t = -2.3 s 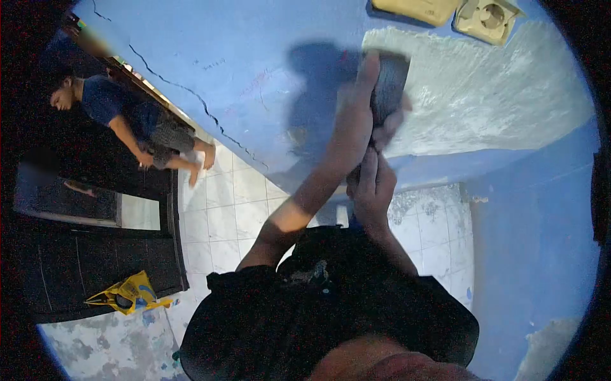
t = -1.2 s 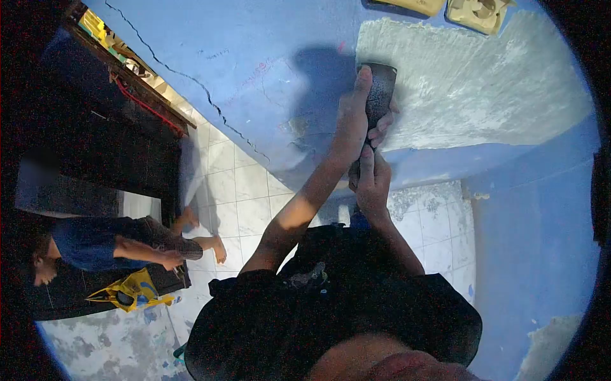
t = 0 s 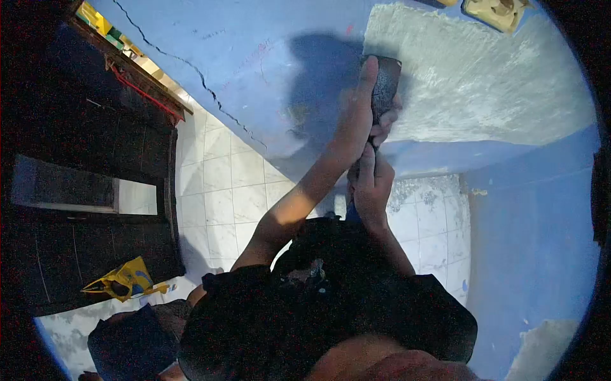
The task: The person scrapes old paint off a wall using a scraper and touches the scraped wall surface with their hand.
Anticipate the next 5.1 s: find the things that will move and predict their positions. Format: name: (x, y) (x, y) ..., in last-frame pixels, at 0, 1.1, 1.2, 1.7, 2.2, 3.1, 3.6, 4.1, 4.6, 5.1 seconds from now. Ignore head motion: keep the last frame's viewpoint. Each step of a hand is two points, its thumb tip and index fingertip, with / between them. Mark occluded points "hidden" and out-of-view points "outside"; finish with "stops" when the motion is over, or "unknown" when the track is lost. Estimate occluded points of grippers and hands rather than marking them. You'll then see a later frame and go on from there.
metal paint scraper with dark handle: (377, 116) (374, 122) (375, 121) (370, 123) (375, 122) (377, 121) (378, 116) (377, 113) (379, 116) (386, 104)
left hand: (368, 64)/(393, 111) (368, 73)/(389, 115) (369, 67)/(390, 110) (363, 65)/(386, 105) (368, 72)/(393, 108) (370, 71)/(394, 111) (373, 61)/(397, 105) (372, 57)/(394, 98) (377, 55)/(400, 96) (384, 51)/(404, 97)
right hand: (369, 150)/(355, 167) (365, 152)/(352, 166) (365, 150)/(353, 165) (362, 149)/(349, 161) (369, 147)/(357, 159) (363, 154)/(357, 155) (366, 146)/(355, 151) (368, 141)/(354, 154) (371, 143)/(355, 155) (376, 132)/(361, 147)

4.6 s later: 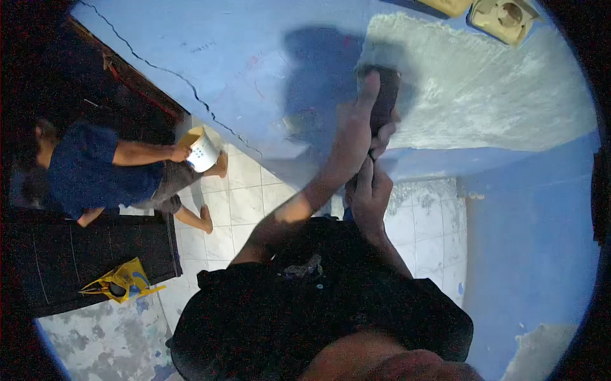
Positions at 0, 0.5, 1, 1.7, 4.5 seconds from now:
metal paint scraper with dark handle: (376, 130) (383, 118) (382, 120) (387, 125) (432, 230)
left hand: (375, 68)/(398, 111) (383, 65)/(402, 112) (378, 57)/(402, 103) (376, 71)/(402, 115) (331, 280)/(335, 283)
right hand: (367, 156)/(351, 166) (372, 145)/(356, 160) (373, 147)/(359, 157) (377, 154)/(362, 166) (425, 243)/(426, 244)

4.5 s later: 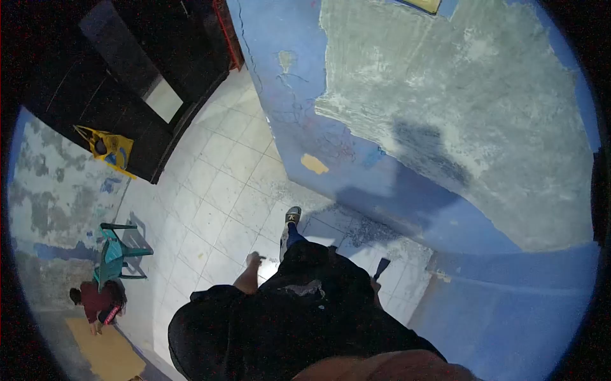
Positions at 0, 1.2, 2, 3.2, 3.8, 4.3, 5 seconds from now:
metal paint scraper with dark handle: (380, 271) (356, 118) (356, 79) (362, 140) (339, 135) (317, 229) hidden
left hand: (259, 247)/(261, 253) (245, 219)/(251, 230) (281, 71)/(243, 45) (263, 166)/(270, 163) (260, 163)/(262, 158) (255, 163)/(256, 160) (267, 173)/(268, 172)
right hand: (366, 278)/(367, 280) (359, 136)/(357, 142) (359, 92)/(365, 102) (376, 135)/(379, 147) (349, 114)/(350, 116) (294, 212)/(301, 214) (316, 218)/(326, 225)

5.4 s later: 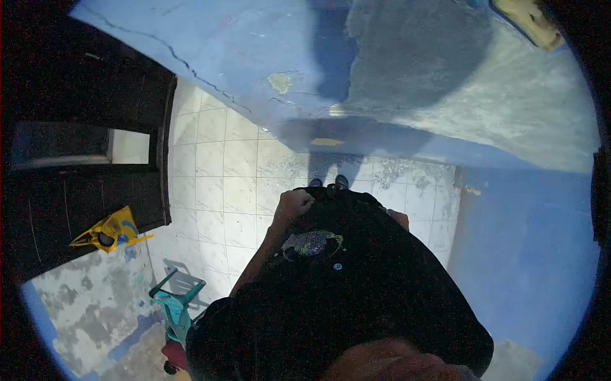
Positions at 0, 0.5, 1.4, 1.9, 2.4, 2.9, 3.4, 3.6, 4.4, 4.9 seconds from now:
metal paint scraper with dark handle: hidden hidden hidden (401, 190) (439, 120) (437, 96) (351, 151) (351, 139) (366, 119) (364, 117)
left hand: (310, 202)/(311, 199) (313, 203)/(312, 198) (311, 202)/(307, 198) (300, 214)/(298, 212) (312, 209)/(314, 204) (281, 163)/(283, 162) (324, 128)/(355, 130) (348, 118)/(366, 130) (350, 81)/(380, 98) (356, 77)/(378, 109)
right hand: (377, 217)/(387, 217) (373, 208)/(382, 208) (381, 213)/(390, 214) (390, 190)/(394, 202) (517, 161)/(484, 161) (538, 178)/(499, 179) (405, 159)/(386, 166) (371, 178)/(365, 168) (366, 141)/(360, 158) (366, 139)/(354, 153)

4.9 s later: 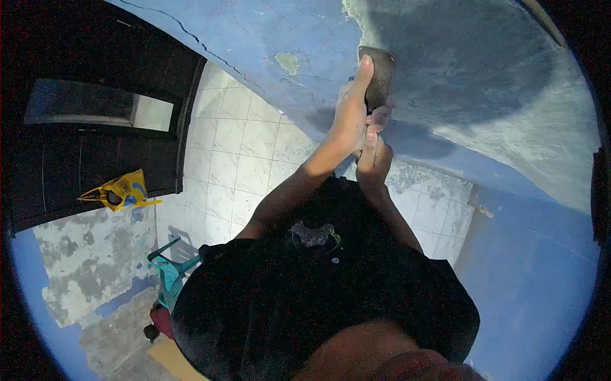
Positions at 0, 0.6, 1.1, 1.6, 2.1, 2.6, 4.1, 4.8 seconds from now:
metal paint scraper with dark handle: (370, 107) (370, 106) (375, 102) (378, 93) (374, 103) (374, 101) (430, 175) (377, 247)
left hand: (362, 62)/(385, 98) (362, 54)/(385, 89) (363, 60)/(381, 95) (365, 43)/(382, 87) (362, 51)/(382, 93) (362, 58)/(382, 96) (293, 79)/(244, 66) (288, 190)/(284, 185)
right hand: (371, 130)/(359, 144) (369, 131)/(356, 147) (369, 138)/(359, 151) (370, 128)/(359, 141) (366, 132)/(360, 148) (369, 131)/(360, 146) (416, 174)/(408, 184) (371, 246)/(369, 253)

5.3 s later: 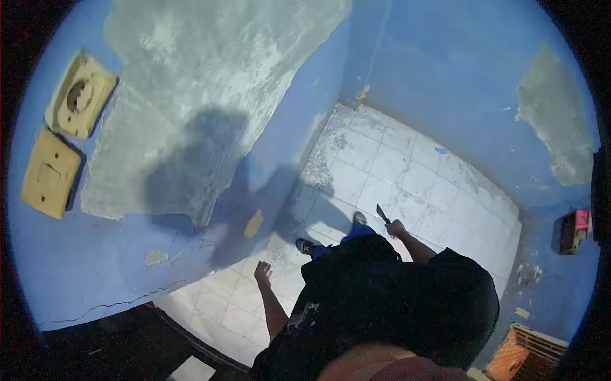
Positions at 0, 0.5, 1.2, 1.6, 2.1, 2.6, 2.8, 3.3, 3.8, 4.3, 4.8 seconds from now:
metal paint scraper with dark handle: (387, 220) (413, 206) (382, 185) (321, 174) (270, 108) (241, 90) (240, 94) (240, 96) (241, 96) stops
left hand: (259, 262)/(265, 260) (372, 210)/(370, 208) (379, 191)/(383, 194) (341, 177)/(350, 181) (266, 95)/(280, 101) (238, 77)/(239, 85) (234, 81)/(236, 89) (230, 84)/(239, 92) (229, 85)/(243, 94) (233, 81)/(248, 91) (232, 82)/(248, 92)
right hand: (382, 226)/(389, 232) (412, 216)/(411, 217) (392, 215)/(387, 189) (351, 199)/(337, 186) (322, 51)/(319, 54) outside outside outside outside outside outside

